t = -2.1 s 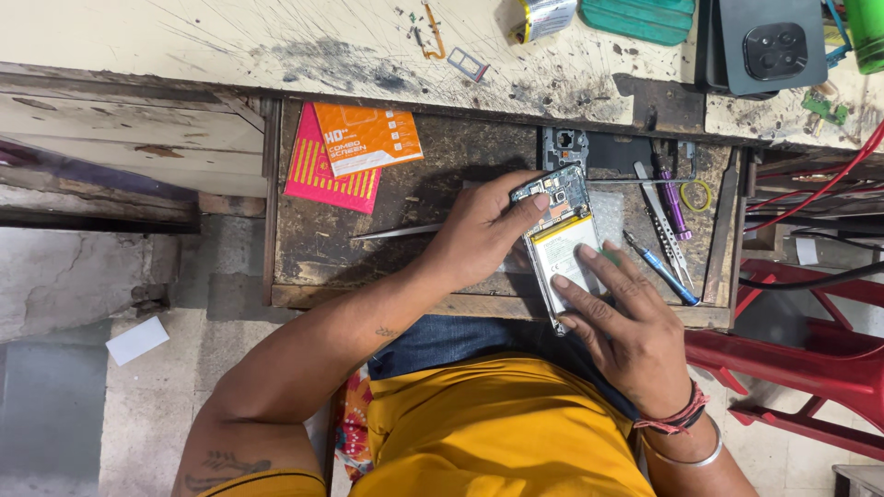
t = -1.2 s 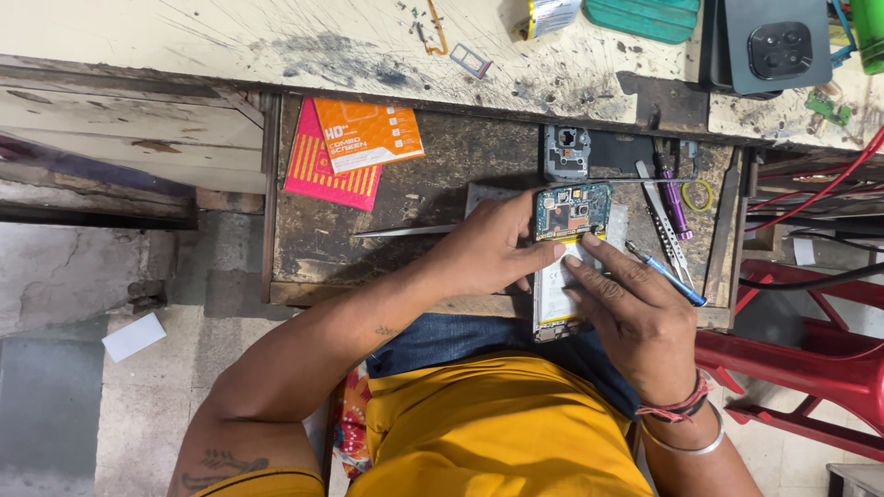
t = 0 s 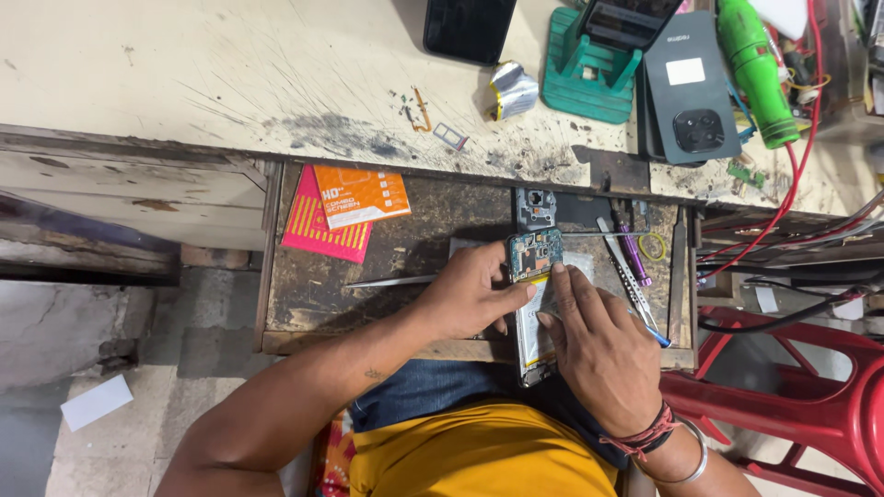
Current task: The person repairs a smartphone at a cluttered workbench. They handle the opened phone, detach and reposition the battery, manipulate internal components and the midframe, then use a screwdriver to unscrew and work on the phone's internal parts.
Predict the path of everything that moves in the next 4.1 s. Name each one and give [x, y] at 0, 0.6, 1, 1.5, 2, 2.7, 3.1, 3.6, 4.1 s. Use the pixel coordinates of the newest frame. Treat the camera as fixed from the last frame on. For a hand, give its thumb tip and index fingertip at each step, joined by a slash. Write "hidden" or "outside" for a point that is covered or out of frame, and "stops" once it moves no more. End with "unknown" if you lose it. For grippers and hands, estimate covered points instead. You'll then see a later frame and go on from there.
opened smartphone with white battery: [540, 306] [542, 274] [569, 294] [553, 291] [529, 274] [525, 289] stops
left hand: [534, 290]/[540, 269] [524, 263]/[526, 236] [534, 287]/[523, 208] [519, 282]/[523, 265] [484, 321]/[509, 251] [487, 331]/[500, 250] [493, 290]/[490, 251] [422, 136]/[415, 123] [413, 105]/[404, 100]
right hand: [546, 316]/[558, 263] [522, 346]/[548, 277] [592, 345]/[580, 292] [603, 306]/[593, 281] [556, 313]/[554, 281] [546, 327]/[561, 261] [541, 333]/[564, 264] [545, 330]/[566, 270] [547, 329]/[568, 270]

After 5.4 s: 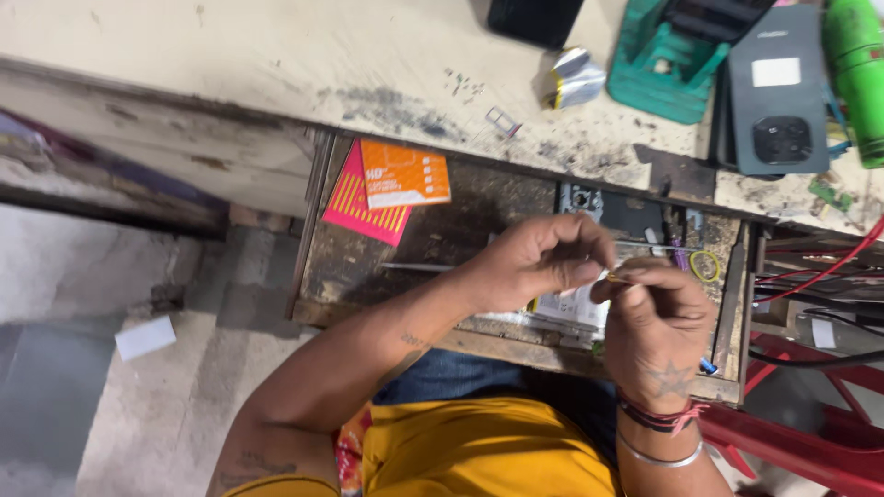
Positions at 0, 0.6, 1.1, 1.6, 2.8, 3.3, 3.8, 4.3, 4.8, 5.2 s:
small orange flex cable: [612, 276] [606, 296] hidden hidden hidden hidden hidden hidden hidden hidden
left hand: [597, 271]/[607, 261] [584, 235]/[582, 224] [586, 241]/[578, 226] [515, 299]/[537, 243] [501, 328]/[525, 306] [497, 304]/[521, 295] [496, 305]/[521, 297] [495, 310]/[518, 303] [501, 315]/[518, 300] [499, 316]/[518, 298]
right hand: [631, 292]/[632, 284] [603, 299]/[620, 305] [590, 308]/[590, 304] [583, 303]/[595, 301] [564, 312]/[549, 296] [566, 316]/[549, 297] [566, 317]/[547, 295] [562, 322]/[547, 295] [562, 329]/[548, 296] [545, 342]/[547, 302]

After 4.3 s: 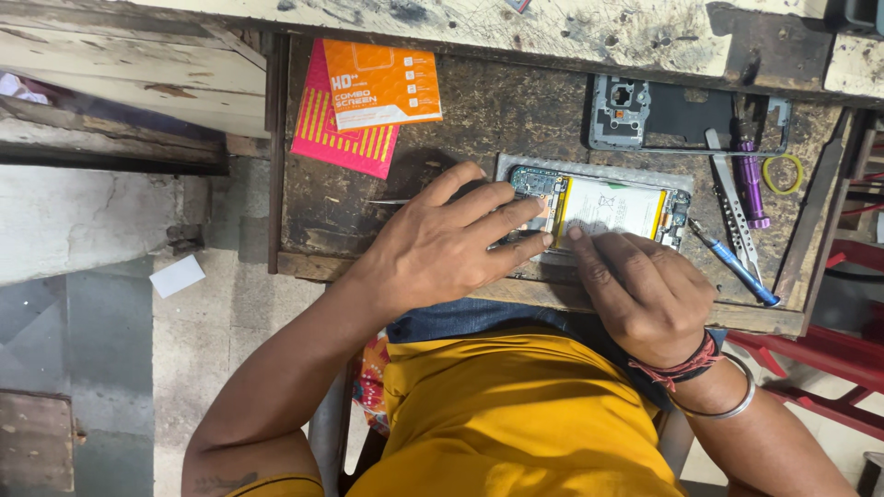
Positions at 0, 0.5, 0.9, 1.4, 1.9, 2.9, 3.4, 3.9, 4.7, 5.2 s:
grey phone midframe with black sheet: [688, 119] [688, 119] [688, 119] [688, 119] [688, 119] [688, 119] [677, 133] [686, 204] [589, 217] [594, 217]
left hand: [510, 249]/[538, 239] [517, 256]/[538, 236] [515, 258]/[537, 235] [510, 259]/[534, 233] [517, 268]/[542, 236] [524, 250]/[537, 205] [519, 266]/[535, 183] [530, 263]/[536, 167] [521, 280]/[529, 156] [526, 275]/[542, 168]
right hand: [592, 259]/[573, 228] [592, 266]/[575, 230] [571, 283]/[574, 238] [562, 285]/[564, 237] [565, 284]/[565, 238] [615, 261]/[620, 231] [719, 176]/[704, 141] [698, 262]/[696, 247] [620, 287]/[601, 265] [627, 282]/[620, 267]

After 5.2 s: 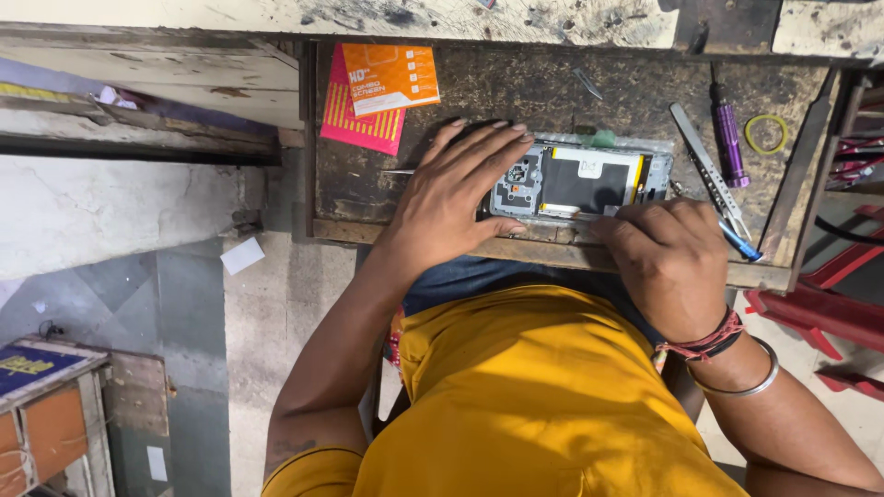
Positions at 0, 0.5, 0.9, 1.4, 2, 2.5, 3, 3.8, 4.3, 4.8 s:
grey phone midframe with black sheet: [579, 182] [577, 189] [578, 192] [577, 184] [580, 176] [579, 189] [577, 197] [582, 186] [615, 175] [575, 199]
left hand: [520, 237]/[528, 140] [519, 227]/[531, 151] [518, 227]/[526, 143] [520, 218]/[528, 129] [525, 210]/[521, 119] [520, 219]/[524, 134] [518, 225]/[521, 141] [521, 232]/[505, 131] [524, 229]/[509, 125] [518, 240]/[512, 124]
right hand: [607, 240]/[599, 226] [614, 241]/[601, 228] [611, 237]/[635, 182] [618, 221]/[653, 127] [612, 212]/[651, 123] [615, 239]/[642, 154] [619, 244]/[642, 162] [622, 244]/[668, 166] [639, 249]/[706, 172] [620, 245]/[654, 174]

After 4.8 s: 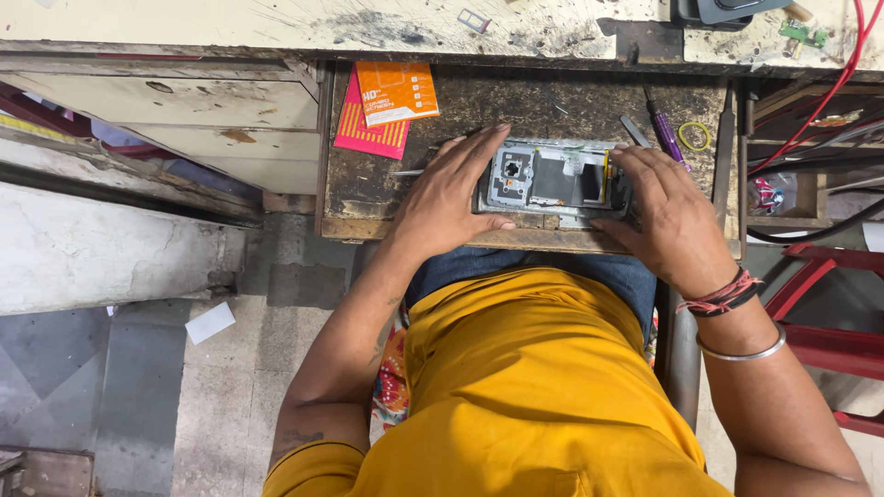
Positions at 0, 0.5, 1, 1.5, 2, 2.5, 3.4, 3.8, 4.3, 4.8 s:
opened smartphone with white battery: [559, 177] [559, 177] [559, 177] [559, 177] [555, 171] [560, 169] [563, 169] [567, 164] [564, 146] [566, 157]
grey phone midframe with black sheet: [558, 179] [558, 173] [558, 172] [554, 172] [556, 171] [558, 170] [560, 172] [564, 165] [561, 145] [565, 156]
left hand: [510, 232]/[501, 123] [512, 218]/[501, 126] [511, 216]/[497, 128] [514, 213]/[499, 128] [515, 206]/[504, 125] [513, 207]/[507, 125] [516, 205]/[533, 145] [514, 191]/[540, 150] [530, 152]/[492, 88] [552, 163]/[492, 115]
right hand: [599, 224]/[618, 153] [602, 218]/[612, 140] [591, 208]/[609, 127] [590, 195]/[595, 133] [597, 188]/[605, 130] [596, 187]/[605, 131] [593, 211]/[595, 154] [597, 205]/[596, 159] [604, 178]/[605, 153] [596, 192]/[608, 171]

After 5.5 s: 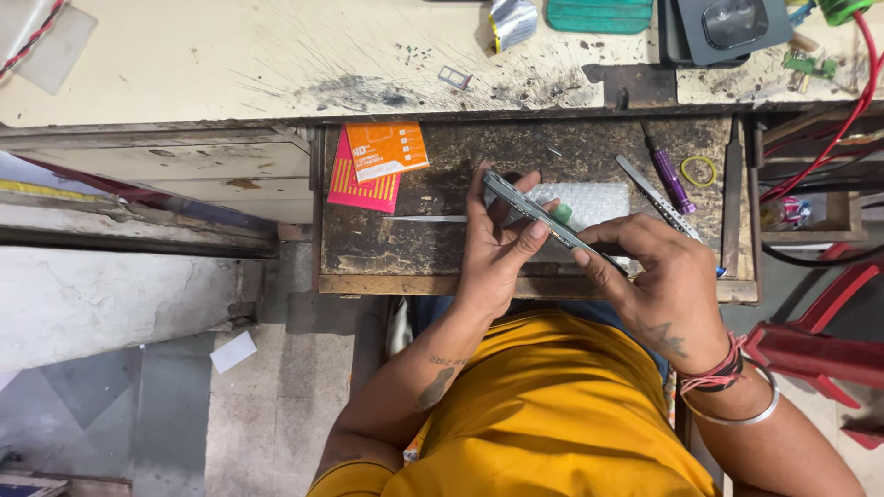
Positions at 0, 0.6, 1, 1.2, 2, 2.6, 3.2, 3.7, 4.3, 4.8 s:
right hand: [580, 257]/[590, 237] [584, 251]/[591, 240] [578, 258]/[590, 240] [577, 258]/[588, 238] [569, 246]/[573, 226] [559, 249]/[581, 241] [565, 248]/[571, 233] [564, 248]/[565, 228] [555, 251]/[581, 245] [554, 257]/[577, 247]

